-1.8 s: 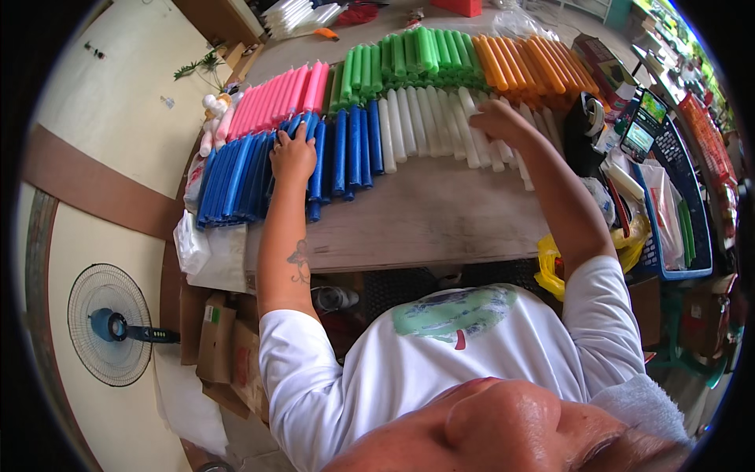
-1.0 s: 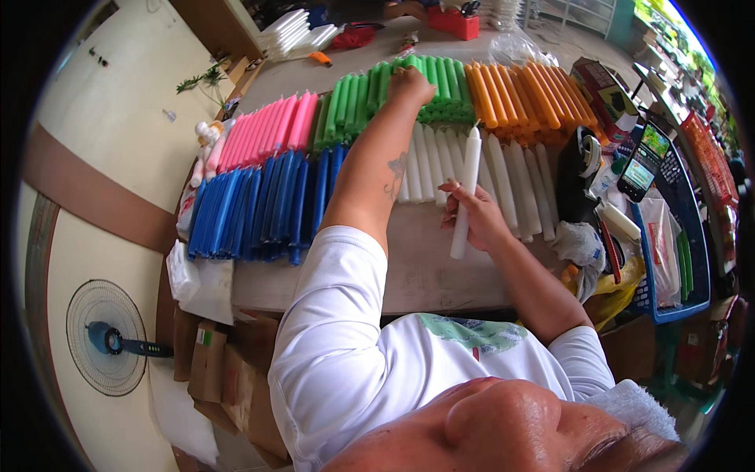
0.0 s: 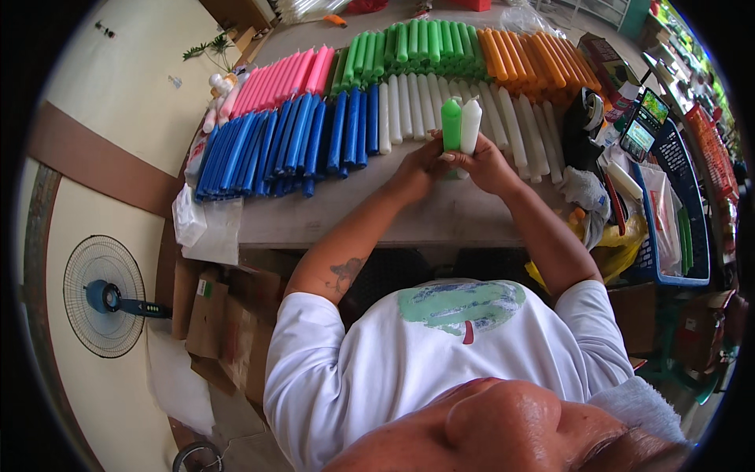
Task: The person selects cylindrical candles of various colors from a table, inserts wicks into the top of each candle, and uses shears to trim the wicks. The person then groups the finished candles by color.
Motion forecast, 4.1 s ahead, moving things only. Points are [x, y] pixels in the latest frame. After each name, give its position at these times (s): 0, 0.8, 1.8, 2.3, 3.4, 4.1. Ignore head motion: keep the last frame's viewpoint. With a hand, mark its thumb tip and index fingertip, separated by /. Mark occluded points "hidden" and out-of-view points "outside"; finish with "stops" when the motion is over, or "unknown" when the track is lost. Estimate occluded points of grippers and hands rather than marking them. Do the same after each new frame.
white candle: [468, 136] [476, 130] [475, 126] [468, 130] [289, 277] hidden
green candle: [451, 135] [460, 128] [432, 125] [451, 126] [453, 100] [467, 86]
left hand: [452, 161]/[455, 138] [455, 159]/[457, 146] [448, 156]/[446, 130] [458, 164]/[458, 129] [483, 145]/[483, 122] [491, 151]/[491, 129]
right hand: [444, 153]/[437, 132] [449, 149]/[442, 134] [472, 139]/[471, 126] [459, 148]/[457, 129] [293, 282]/[293, 282] [242, 203]/[244, 199]

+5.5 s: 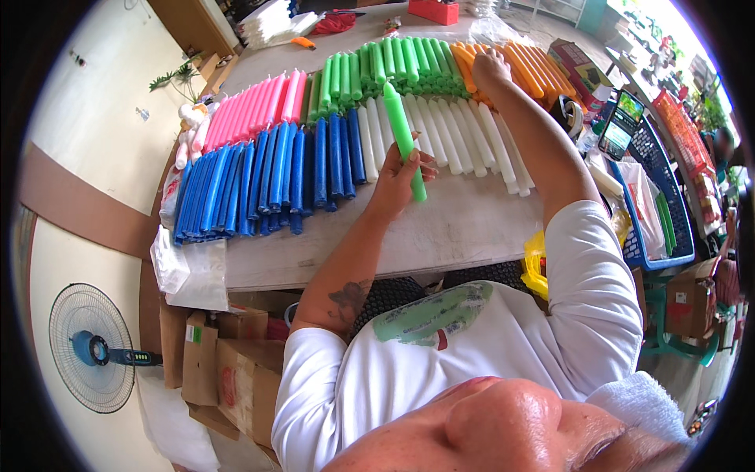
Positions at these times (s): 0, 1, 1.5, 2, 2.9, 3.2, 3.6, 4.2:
green candle: [403, 140] [458, 130] [459, 136] [465, 159] [460, 194] [445, 187] [454, 200] [450, 200]
bunch of white candles: [495, 142] [502, 150] [497, 151] [505, 162] [515, 183] [499, 186] [505, 195] [501, 193]
left hand: [415, 153]/[416, 135] [467, 138]/[458, 135] [469, 131]/[456, 133] [493, 135]/[468, 140] [498, 224]/[474, 167] [485, 227]/[472, 176] [484, 233]/[479, 197] [481, 234]/[475, 197]
right hand: [476, 71]/[479, 61] [487, 128]/[513, 120] [489, 133]/[492, 139] [497, 148]/[496, 157] [488, 232]/[506, 161] [482, 237]/[493, 169] [483, 242]/[487, 186] [479, 242]/[486, 186]

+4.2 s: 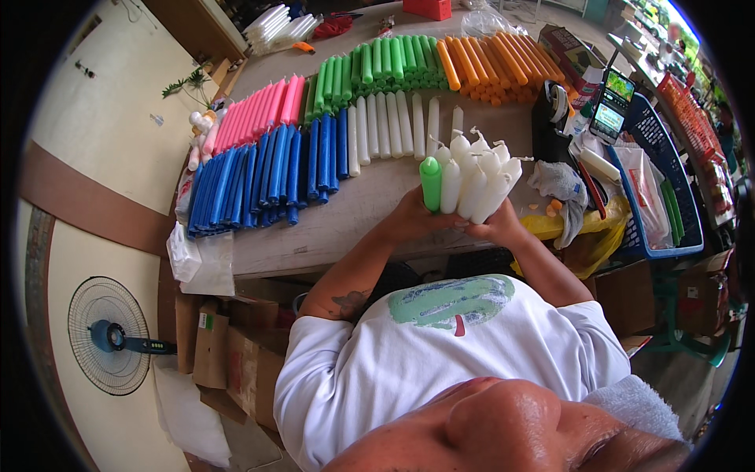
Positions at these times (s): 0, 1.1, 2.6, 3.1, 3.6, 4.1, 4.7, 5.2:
green candle: [431, 188] [463, 146] [438, 180] [447, 184] [452, 186] [450, 182] [442, 185] [426, 197]
bunch of white candles: [475, 178] [503, 151] stops
white candle: hidden hidden [457, 163] [461, 162] [463, 165] [455, 158] [457, 166] [447, 182]
red utility knife: [592, 192] [592, 192] [543, 212] [526, 197] [512, 195] [515, 198] [519, 193] [517, 189]
left hand: [461, 220]/[457, 184] [480, 148]/[472, 149] [460, 182]/[451, 147] [460, 183]/[452, 148] [462, 186]/[453, 147] [457, 181]/[447, 143] [459, 183]/[446, 151] [455, 193]/[447, 168]
right hand: [461, 228]/[468, 173] [489, 150]/[490, 157] [547, 230]/[541, 207] [526, 214]/[513, 182] [512, 205]/[489, 180] [512, 217]/[488, 193] [512, 210]/[493, 185] [502, 191]/[489, 176]

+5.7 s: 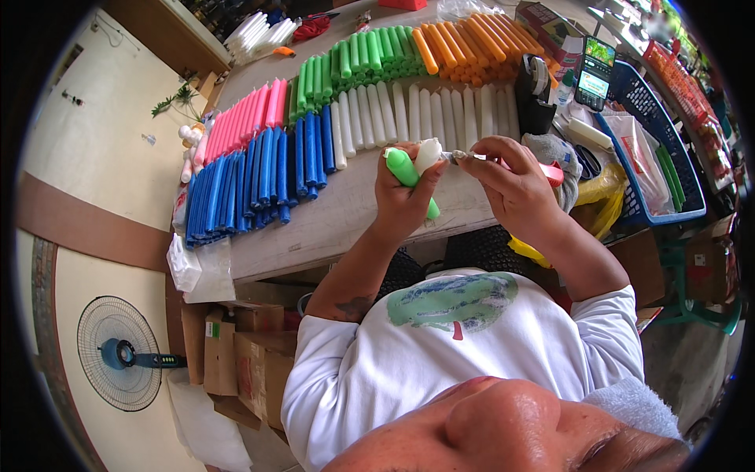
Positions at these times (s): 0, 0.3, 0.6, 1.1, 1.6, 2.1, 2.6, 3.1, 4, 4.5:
red utility knife: [507, 165] [506, 166] [504, 162] [509, 156] [522, 157] [524, 157] [526, 156] [524, 161] [527, 156] [528, 156]
left hand: [441, 167]/[419, 153] [440, 168]/[419, 155] [438, 169]/[422, 152] [431, 166]/[434, 147] [435, 171]/[438, 154] stops
right hand: [483, 180]/[463, 162] [480, 181]/[459, 164] [476, 174]/[456, 157] [482, 159]/[468, 147] [492, 161]/[475, 151] stops

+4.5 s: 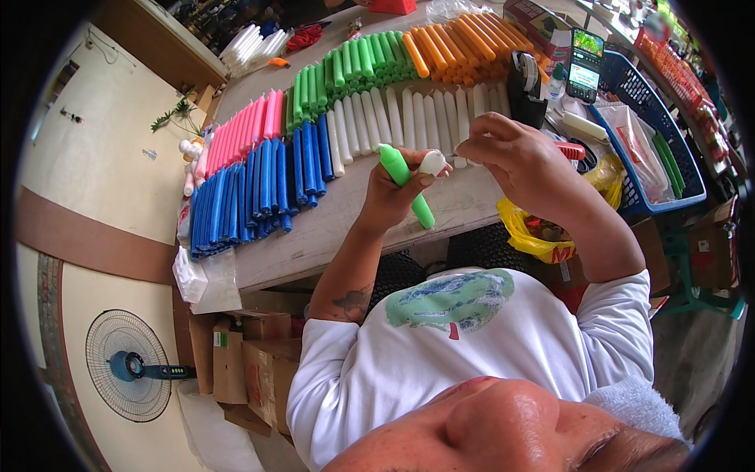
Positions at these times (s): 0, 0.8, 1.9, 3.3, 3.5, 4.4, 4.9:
green candle: [407, 184] [411, 185] [416, 183] [428, 191] [438, 189] [491, 167] [496, 175]
white candle: [432, 164] [433, 156] [436, 152] [458, 164] [471, 165] [515, 148] [518, 151]
red utility knife: [519, 152] [511, 168] [507, 167] [559, 133] hidden hidden hidden
light grey cloth: [546, 146] [546, 146] [546, 146] [541, 154] [552, 157] [570, 173] [575, 159]
left hand: [432, 177]/[431, 159] [438, 167]/[433, 139] [444, 168]/[437, 146] [459, 179]/[451, 162] [473, 178]/[462, 163] [533, 162]/[524, 145] [536, 172]/[537, 163]
right hand: [484, 164]/[465, 155] [480, 166]/[469, 157] [485, 161]/[475, 150] [545, 146]/[552, 136] [548, 145]/[548, 132] [544, 154]/[547, 128] [545, 158]/[553, 140]

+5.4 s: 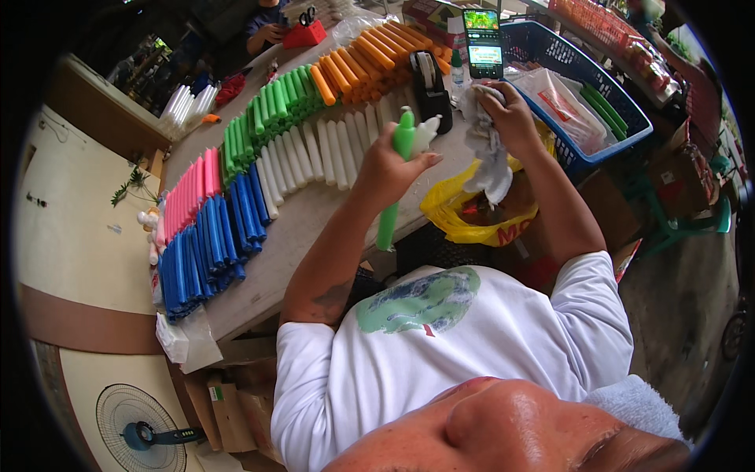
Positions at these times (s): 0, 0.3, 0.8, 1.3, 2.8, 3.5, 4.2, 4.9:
green candle: [395, 177] [361, 186] [331, 199] [351, 186] [276, 220] [278, 183] [271, 177] [271, 177]
white candle: [419, 138] [390, 151] [373, 166] [328, 191] [334, 174] [366, 136] [322, 159] [266, 184]
light grey cloth: [486, 142] [447, 135] [430, 150] [411, 171] [470, 147] stops
left hand: [437, 159]/[411, 140] [414, 177]/[376, 149] [385, 181]/[360, 161] [389, 168]/[368, 156] [309, 150]/[317, 146] [294, 152]/[286, 156] [280, 138]/[268, 133] [241, 198]/[218, 205]
right hand: [473, 100]/[475, 92] [443, 116]/[439, 96] [427, 131]/[417, 107] [397, 148]/[394, 131] [346, 193]/[343, 187] [377, 159]/[379, 149] [314, 175]/[315, 174] [254, 195]/[262, 188]

